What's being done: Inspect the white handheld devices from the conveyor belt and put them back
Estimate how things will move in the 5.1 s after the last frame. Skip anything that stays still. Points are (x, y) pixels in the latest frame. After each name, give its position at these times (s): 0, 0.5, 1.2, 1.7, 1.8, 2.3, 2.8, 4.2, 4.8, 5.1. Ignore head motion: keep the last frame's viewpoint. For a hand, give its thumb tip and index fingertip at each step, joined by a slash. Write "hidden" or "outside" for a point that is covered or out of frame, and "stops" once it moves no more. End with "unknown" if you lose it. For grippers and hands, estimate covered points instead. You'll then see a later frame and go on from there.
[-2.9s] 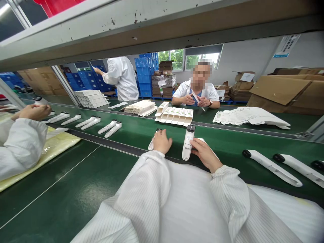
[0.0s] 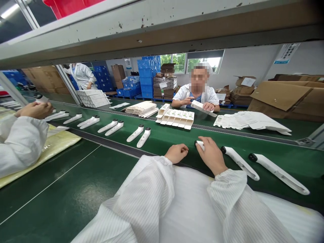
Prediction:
white handheld thermometer: (201, 145) (242, 161) stops
white handheld thermometer: (144, 138) (144, 138) (168, 139) (184, 143) (186, 142) (196, 148) (202, 146) (304, 176) stops
white handheld thermometer: (135, 134) (135, 134) (135, 134) (135, 134) (135, 134) (166, 136) (184, 145) (197, 143) (275, 173) (275, 173)
white handheld thermometer: (114, 128) (114, 128) (114, 128) (114, 128) (114, 128) (114, 128) (114, 128) (179, 141) (194, 144) (194, 146)
white handheld thermometer: (108, 126) (108, 126) (108, 126) (108, 126) (108, 126) (108, 126) (108, 126) (108, 126) (108, 126) (166, 136)
left hand: (187, 152)/(189, 152) (183, 157)/(190, 156) (166, 136)/(171, 136) (180, 133)/(187, 140) (184, 136)/(187, 140) (169, 143)/(167, 136) (178, 138)/(187, 141) (176, 136)/(183, 138) (177, 139)/(177, 136) (163, 143)/(163, 136)
right hand: (197, 146)/(197, 141) (186, 156)/(180, 158) (186, 152)/(183, 153) (191, 144)/(189, 143) (188, 145)/(187, 144) (192, 143)/(187, 144) (196, 147)/(196, 149) (196, 148)/(195, 148) (193, 143)/(189, 142) (192, 144)/(188, 145)

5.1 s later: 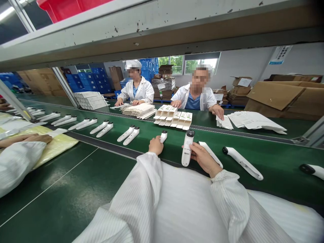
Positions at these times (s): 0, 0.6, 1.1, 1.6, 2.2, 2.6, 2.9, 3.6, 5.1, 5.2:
white handheld thermometer: (187, 148) (192, 145) (294, 174) stops
white handheld thermometer: (163, 138) (182, 144) (187, 151) (188, 152) (193, 147) (261, 172) stops
white handheld thermometer: (132, 136) (132, 136) (146, 137) (160, 139) (178, 145) (186, 148) (187, 150) hidden (228, 164) (228, 164)
white handheld thermometer: (126, 134) (126, 134) (126, 134) (126, 134) (126, 134) (126, 134) (165, 140) (186, 150) (274, 174) (274, 174)
white handheld thermometer: (105, 130) (105, 130) (105, 130) (105, 130) (105, 130) (105, 130) (105, 130) (105, 130) (185, 150) (186, 151)
white handheld thermometer: (99, 127) (99, 127) (99, 127) (99, 127) (99, 127) (99, 127) (99, 127) (99, 127) (158, 137) (164, 138)
left hand: (161, 145)/(161, 137) (183, 140)/(185, 142) (157, 140)/(155, 134) (160, 139)/(161, 137) (180, 138)/(184, 140) (172, 140)/(172, 137) (165, 145)/(164, 138) (182, 142)/(182, 141) (157, 143)/(156, 137) (163, 140)/(164, 137)
right hand: (189, 145)/(185, 146) (189, 147)/(188, 143) (190, 145)/(187, 147) (190, 144)/(186, 148) (192, 147)/(191, 142) (189, 145)/(186, 146) (189, 145)/(186, 147) (188, 146)/(186, 143) (186, 145)/(184, 149) (185, 147)/(184, 151)

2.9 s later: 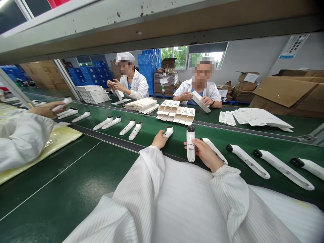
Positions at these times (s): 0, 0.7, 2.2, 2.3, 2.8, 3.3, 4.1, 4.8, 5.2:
white handheld thermometer: (191, 143) hidden (235, 158) stops
white handheld thermometer: (168, 133) (192, 141) (284, 169) stops
white handheld thermometer: (135, 130) (135, 130) (189, 144) (189, 145) (210, 150) (238, 157) stops
white handheld thermometer: (128, 127) (128, 127) (160, 131) (166, 131) (188, 138) (188, 142) (190, 141) (209, 149) (209, 149)
white handheld thermometer: (111, 123) (111, 123) (111, 123) (111, 123) (111, 123) (146, 128) (173, 137) (187, 142) (188, 140)
white handheld thermometer: (103, 123) (103, 123) (103, 123) (103, 123) (103, 123) (103, 123) (103, 123) (154, 131) (175, 136)
left hand: (167, 139)/(166, 133) (184, 137)/(185, 136) (159, 137)/(158, 132) (165, 135)/(166, 132) (187, 138)/(186, 136) (151, 136)/(150, 133) (172, 130)/(179, 134) (154, 138)/(154, 132) (175, 133)/(180, 134)

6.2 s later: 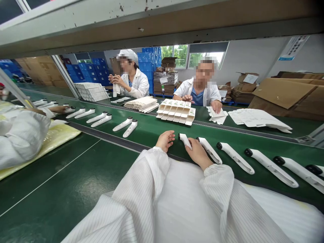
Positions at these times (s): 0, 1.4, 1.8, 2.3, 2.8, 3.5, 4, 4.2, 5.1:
white handheld thermometer: (185, 141) (283, 173) stops
white handheld thermometer: (130, 128) (130, 128) (156, 131) (177, 139) (189, 146) (196, 140) (241, 160) stops
white handheld thermometer: (123, 125) (123, 125) (123, 125) (123, 125) (158, 129) (180, 135) (191, 143) (192, 143) (196, 144)
white handheld thermometer: (101, 120) (101, 120) (101, 120) (101, 120) (101, 120) (101, 120) (101, 120) (101, 120) (179, 139)
left hand: (173, 132)/(174, 132) (178, 143)/(180, 141) (157, 137)/(156, 131) (177, 131)/(182, 135) (160, 134)/(158, 127) (176, 130)/(185, 133) (185, 137)/(185, 136) (161, 130)/(160, 128) (175, 131)/(184, 134)
right hand: (187, 146)/(187, 139) (179, 157)/(175, 159) (179, 156)/(175, 158) (189, 140)/(187, 139) (189, 142)/(185, 142) (196, 145)/(196, 145) (189, 141)/(187, 139) (191, 140)/(188, 140) (191, 143)/(191, 142)

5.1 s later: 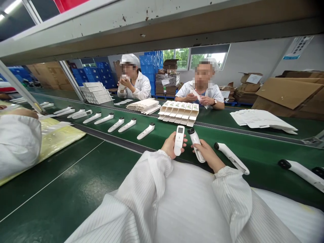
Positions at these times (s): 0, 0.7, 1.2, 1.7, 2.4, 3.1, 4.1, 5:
white handheld thermometer: (196, 145) (199, 148) (213, 152) stops
white handheld thermometer: (179, 140) (179, 142) (189, 144) (191, 146) (228, 155) (294, 172) stops
white handheld thermometer: (146, 131) (146, 131) (146, 131) (173, 133) (191, 142) (191, 145) hidden (244, 161)
white handheld thermometer: (128, 126) (128, 126) (128, 126) (128, 126) (128, 126) (164, 136) (190, 143) (194, 142)
white handheld thermometer: (116, 125) (116, 125) (116, 125) (116, 125) (116, 125) (116, 125) (116, 125) (183, 140)
left hand: (176, 132)/(185, 135) (177, 133)/(188, 138) (187, 140)/(188, 137) (170, 139)/(171, 133) (185, 139)/(186, 137) (168, 142)/(163, 137) (182, 138)/(182, 136) (183, 135)/(187, 138)

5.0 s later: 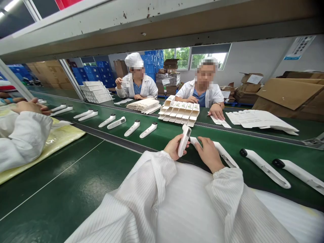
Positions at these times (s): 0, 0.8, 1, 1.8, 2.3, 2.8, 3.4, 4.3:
white handheld thermometer: (195, 142) (218, 154) stops
white handheld thermometer: (184, 140) (193, 145) (193, 146) (209, 150) (221, 154) stops
white handheld thermometer: (148, 130) (161, 130) (168, 133) (191, 140) (192, 143) (194, 143) (203, 142) (203, 142)
white handheld thermometer: (132, 128) (132, 128) (132, 128) (132, 128) (161, 131) (181, 138) (192, 145) (195, 142)
white handheld thermometer: (116, 123) (116, 123) (116, 123) (116, 123) (116, 123) (116, 123) (151, 133) (179, 142)
left hand: (184, 135)/(188, 138) (159, 137)/(158, 131) (164, 134)/(168, 133) (189, 143)/(188, 137) (164, 139)/(162, 131) (179, 135)/(184, 136) (163, 134)/(161, 127) (175, 129)/(186, 134)

